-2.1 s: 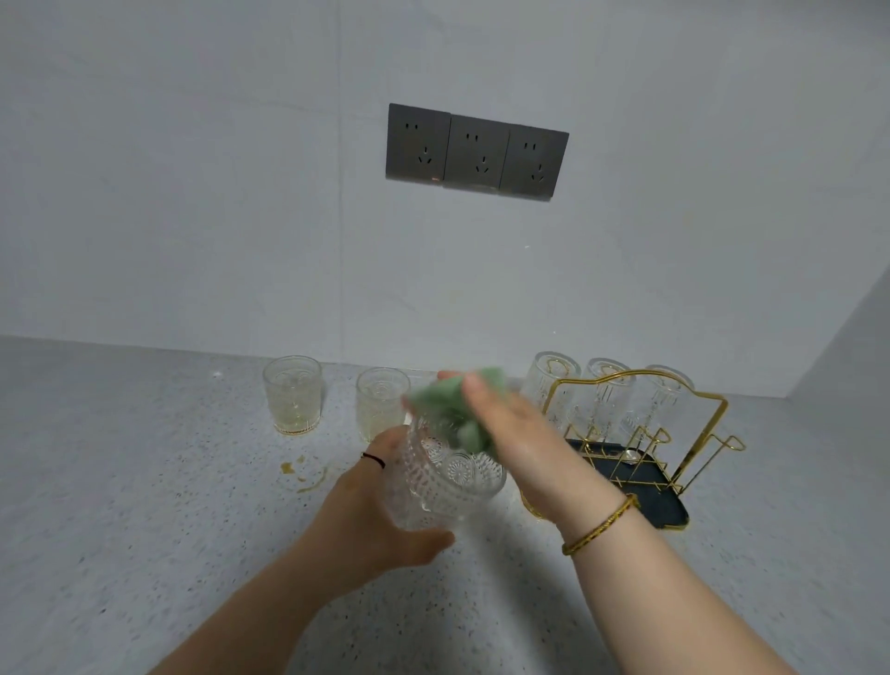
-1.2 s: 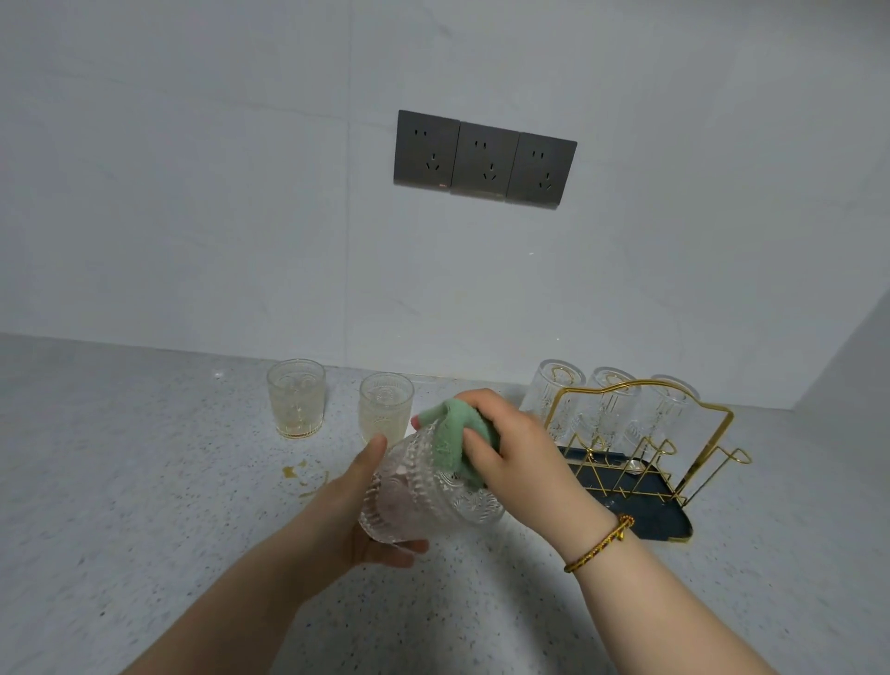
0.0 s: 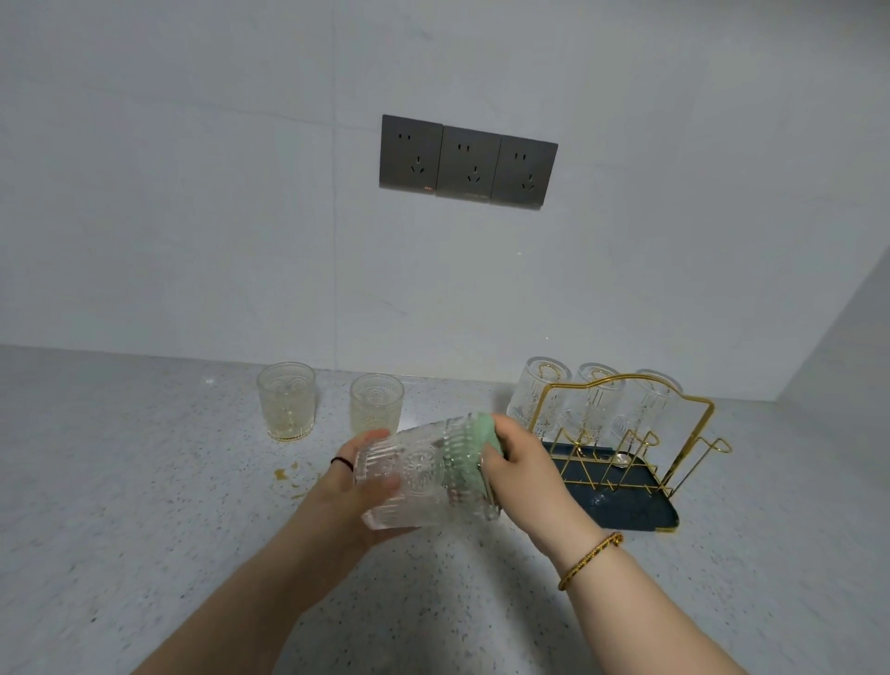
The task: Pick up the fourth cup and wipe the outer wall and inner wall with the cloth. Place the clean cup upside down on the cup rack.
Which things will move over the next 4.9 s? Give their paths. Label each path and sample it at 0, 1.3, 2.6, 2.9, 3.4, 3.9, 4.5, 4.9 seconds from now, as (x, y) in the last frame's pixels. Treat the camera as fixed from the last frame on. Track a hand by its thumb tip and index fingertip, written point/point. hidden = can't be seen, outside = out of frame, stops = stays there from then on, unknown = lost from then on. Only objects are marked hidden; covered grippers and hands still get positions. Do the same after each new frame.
clear patterned glass cup: (428, 473) (433, 512) (708, 419) (681, 448) (674, 472) (702, 467) stops
green cloth with pink edge: (473, 452) (474, 486) (778, 542) (808, 559) (806, 562) (793, 542) (526, 509) (458, 477)
left hand: (415, 461)/(415, 435) (377, 465)/(422, 497) (778, 426)/(732, 347) (752, 459)/(732, 393) (742, 474)/(725, 417) (770, 455)/(750, 425) (518, 454)/(518, 447) (367, 439)/(351, 427)
right hand: (468, 432)/(448, 428) (472, 473)/(451, 455) (790, 508)/(750, 491) (814, 528)/(791, 510) (814, 538)/(788, 516) (811, 526)/(769, 487) (527, 509)/(508, 484) (473, 480)/(454, 456)

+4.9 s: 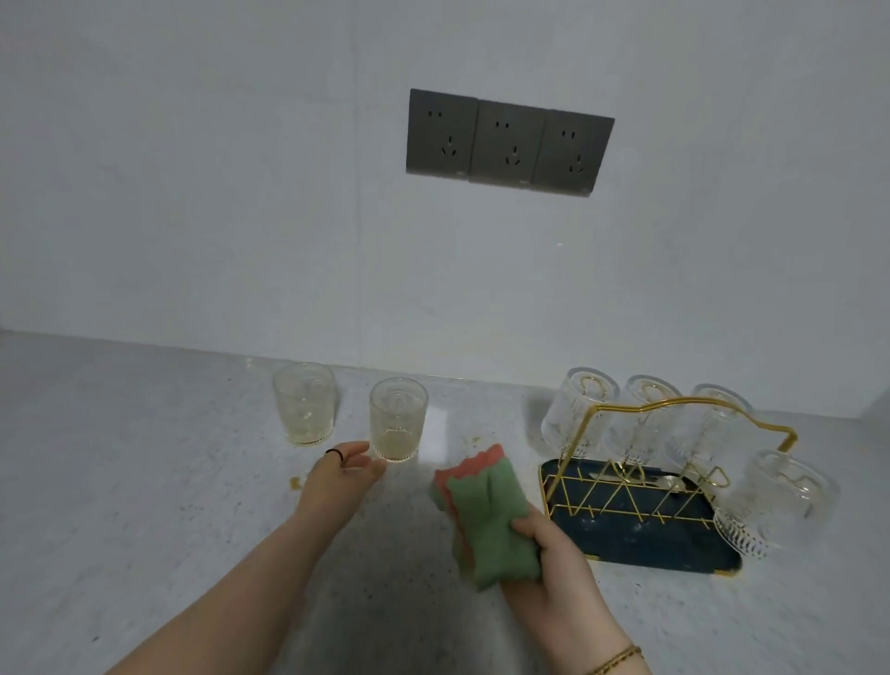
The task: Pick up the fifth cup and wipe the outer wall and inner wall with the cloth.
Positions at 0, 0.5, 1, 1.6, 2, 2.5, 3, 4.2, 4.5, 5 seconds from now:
clear patterned glass cup: (398, 419) (398, 415) (400, 425) (370, 495) (345, 513) (327, 502) (389, 469) (386, 458) (390, 442) (365, 437)
green cloth with pink edge: (485, 516) (487, 479) (500, 484) (392, 471) (367, 557) (326, 552) (423, 504) (433, 462) (410, 448) (367, 456)
left hand: (386, 458)/(370, 440) (423, 440)/(374, 398) (412, 422)/(381, 415) (405, 506)/(424, 525) (353, 512)/(371, 514) (357, 510)/(343, 488) (354, 438)/(333, 401) (356, 449)/(384, 406) (372, 422)/(415, 435) (358, 428)/(412, 426)
right hand: (503, 520)/(482, 491) (499, 485)/(480, 457) (507, 489)/(500, 465) (379, 508)/(387, 430) (342, 538)/(378, 447) (293, 556)/(358, 449) (431, 445)/(405, 409) (433, 412)/(382, 396) (376, 448)/(451, 364) (320, 468)/(367, 368)

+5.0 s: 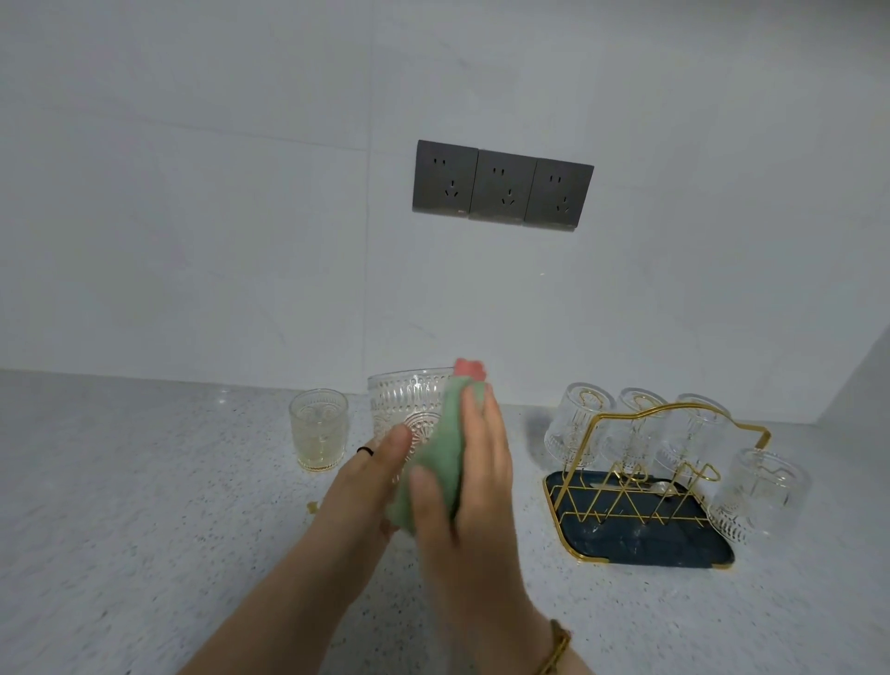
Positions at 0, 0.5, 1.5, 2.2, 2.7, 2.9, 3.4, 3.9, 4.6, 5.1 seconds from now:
clear patterned glass cup: (414, 443) (408, 437) (409, 446) (392, 441) (430, 441) (414, 448) (393, 439) (387, 442) (421, 449) (394, 434)
green cloth with pink edge: (439, 448) (435, 455) (460, 453) (425, 448) (471, 445) (445, 438) (421, 451) (403, 457) (452, 453) (402, 457)
left hand: (422, 429)/(453, 431) (416, 418)/(437, 441) (412, 428)/(423, 441) (405, 426)/(429, 443) (401, 416)/(423, 436) (402, 434)/(437, 444) (385, 425)/(438, 447) (389, 438)/(419, 446) (415, 448)/(411, 410) (408, 454)/(405, 437)
right hand: (401, 460)/(433, 375) (399, 477)/(444, 391) (447, 437)/(447, 373) (401, 445)/(415, 374) (466, 424)/(464, 359) (426, 420)/(458, 362) (398, 442)/(425, 363) (364, 486)/(396, 401) (437, 437)/(461, 389) (383, 480)/(390, 392)

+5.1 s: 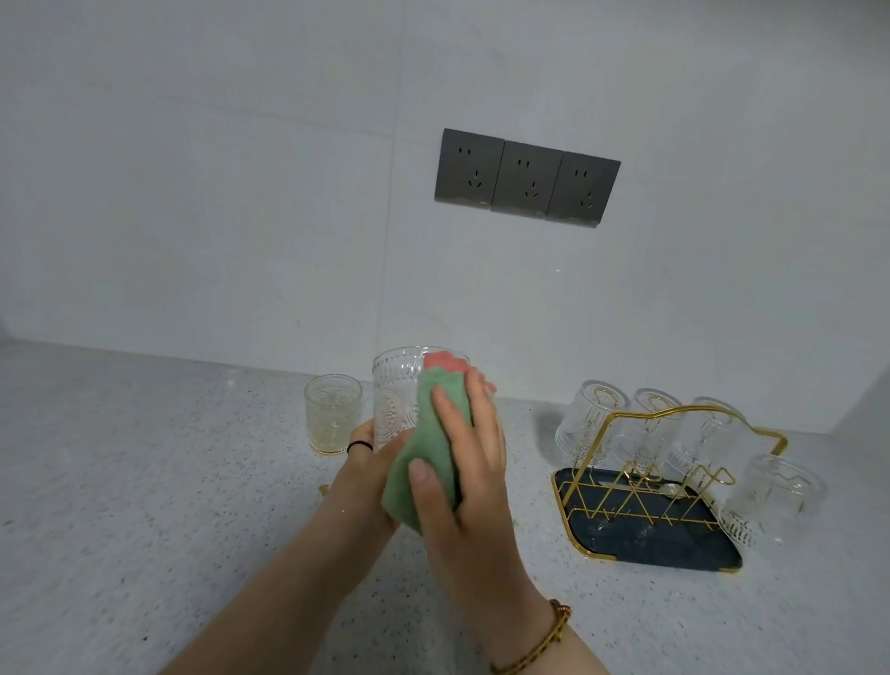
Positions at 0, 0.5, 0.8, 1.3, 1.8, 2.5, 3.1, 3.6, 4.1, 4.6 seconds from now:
clear patterned glass cup: (414, 422) (430, 425) (457, 432) (437, 424) (432, 421) (458, 485) (432, 481) (416, 469) (418, 471) (418, 496)
green cloth with pink edge: (430, 443) (473, 442) (483, 458) (480, 440) (460, 447) (521, 441) (477, 496) (440, 474) (423, 493) (424, 525)
left hand: (430, 442)/(425, 425) (423, 442)/(438, 417) (429, 426)/(436, 437) (428, 438)/(472, 447) (426, 436)/(454, 442) (452, 505)/(457, 479) (403, 454)/(423, 460) (385, 431)/(423, 445) (400, 420)/(421, 448) (395, 457)/(423, 464)
right hand: (410, 465)/(420, 379) (460, 431)/(473, 366) (482, 420)/(492, 378) (475, 420)/(477, 365) (428, 454)/(482, 375) (498, 403)/(509, 413) (471, 447)/(437, 495) (408, 518)/(406, 491) (407, 541)/(383, 520) (419, 567)/(428, 565)

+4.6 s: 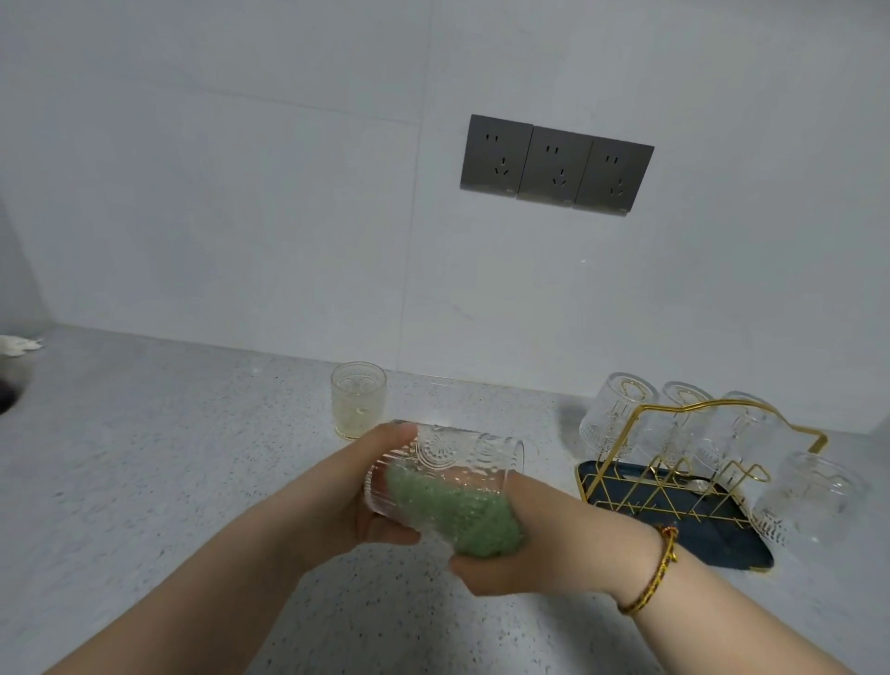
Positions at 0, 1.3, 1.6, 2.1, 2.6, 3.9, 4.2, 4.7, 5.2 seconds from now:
clear patterned glass cup: (446, 480) (446, 453) (444, 459) (447, 457) (446, 458) (430, 456) (414, 472) (428, 448) (385, 423)
green cloth with pink edge: (453, 508) (464, 454) (469, 460) (470, 465) (464, 471) (431, 487) (457, 485) (490, 414) (520, 427)
left hand: (425, 441)/(451, 449) (424, 425)/(446, 434) (433, 448)/(444, 407) (445, 441)/(445, 392) (439, 459)/(451, 407) (403, 426)/(436, 437) (378, 511)/(427, 473) (396, 455)/(452, 462) (397, 475)/(428, 421)
right hand: (447, 550)/(457, 547) (428, 515)/(432, 500) (454, 526)/(430, 477) (433, 510)/(419, 469) (433, 545)/(421, 496) (425, 520)/(443, 519) (442, 513)/(428, 489) (461, 434)/(457, 386) (538, 392)/(497, 382)

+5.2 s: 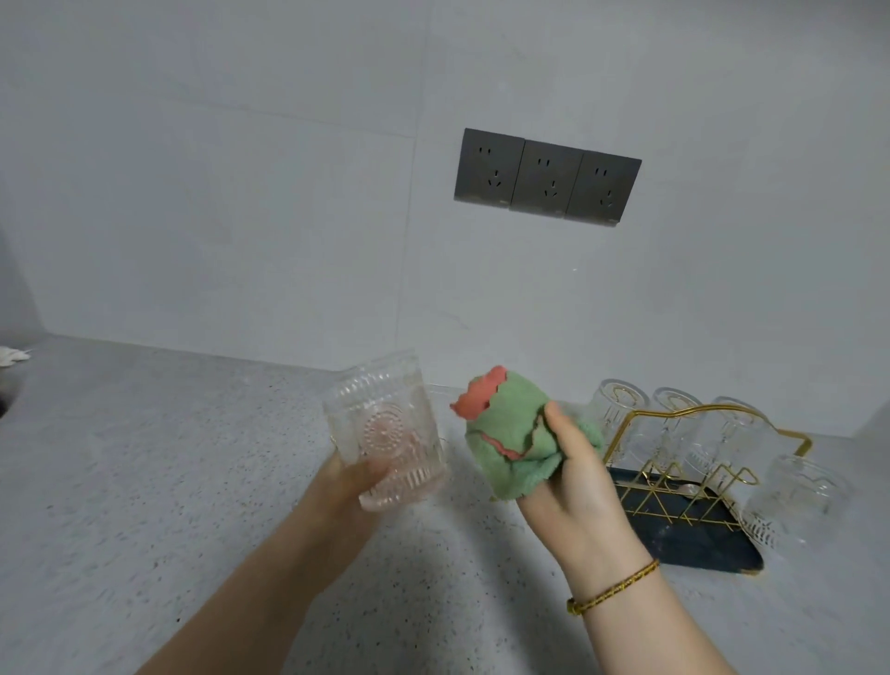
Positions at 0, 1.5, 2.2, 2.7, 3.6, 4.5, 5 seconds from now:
clear patterned glass cup: (385, 430) (389, 428) (437, 485) (447, 491) (427, 499) (429, 502) (438, 504)
green cloth with pink edge: (516, 433) (504, 498) (458, 439) (470, 443) (452, 440) (465, 447) (473, 444)
left hand: (399, 481)/(426, 428) (433, 467)/(386, 409) (453, 535)/(423, 451) (464, 576)/(440, 461) (384, 458)/(451, 503) (383, 453)/(438, 463) (400, 459)/(451, 480)
right hand: (534, 398)/(493, 389) (548, 438)/(469, 446) (448, 475)/(436, 388) (449, 431)/(457, 426) (446, 438)/(432, 420) (458, 437)/(446, 431) (463, 437)/(452, 426)

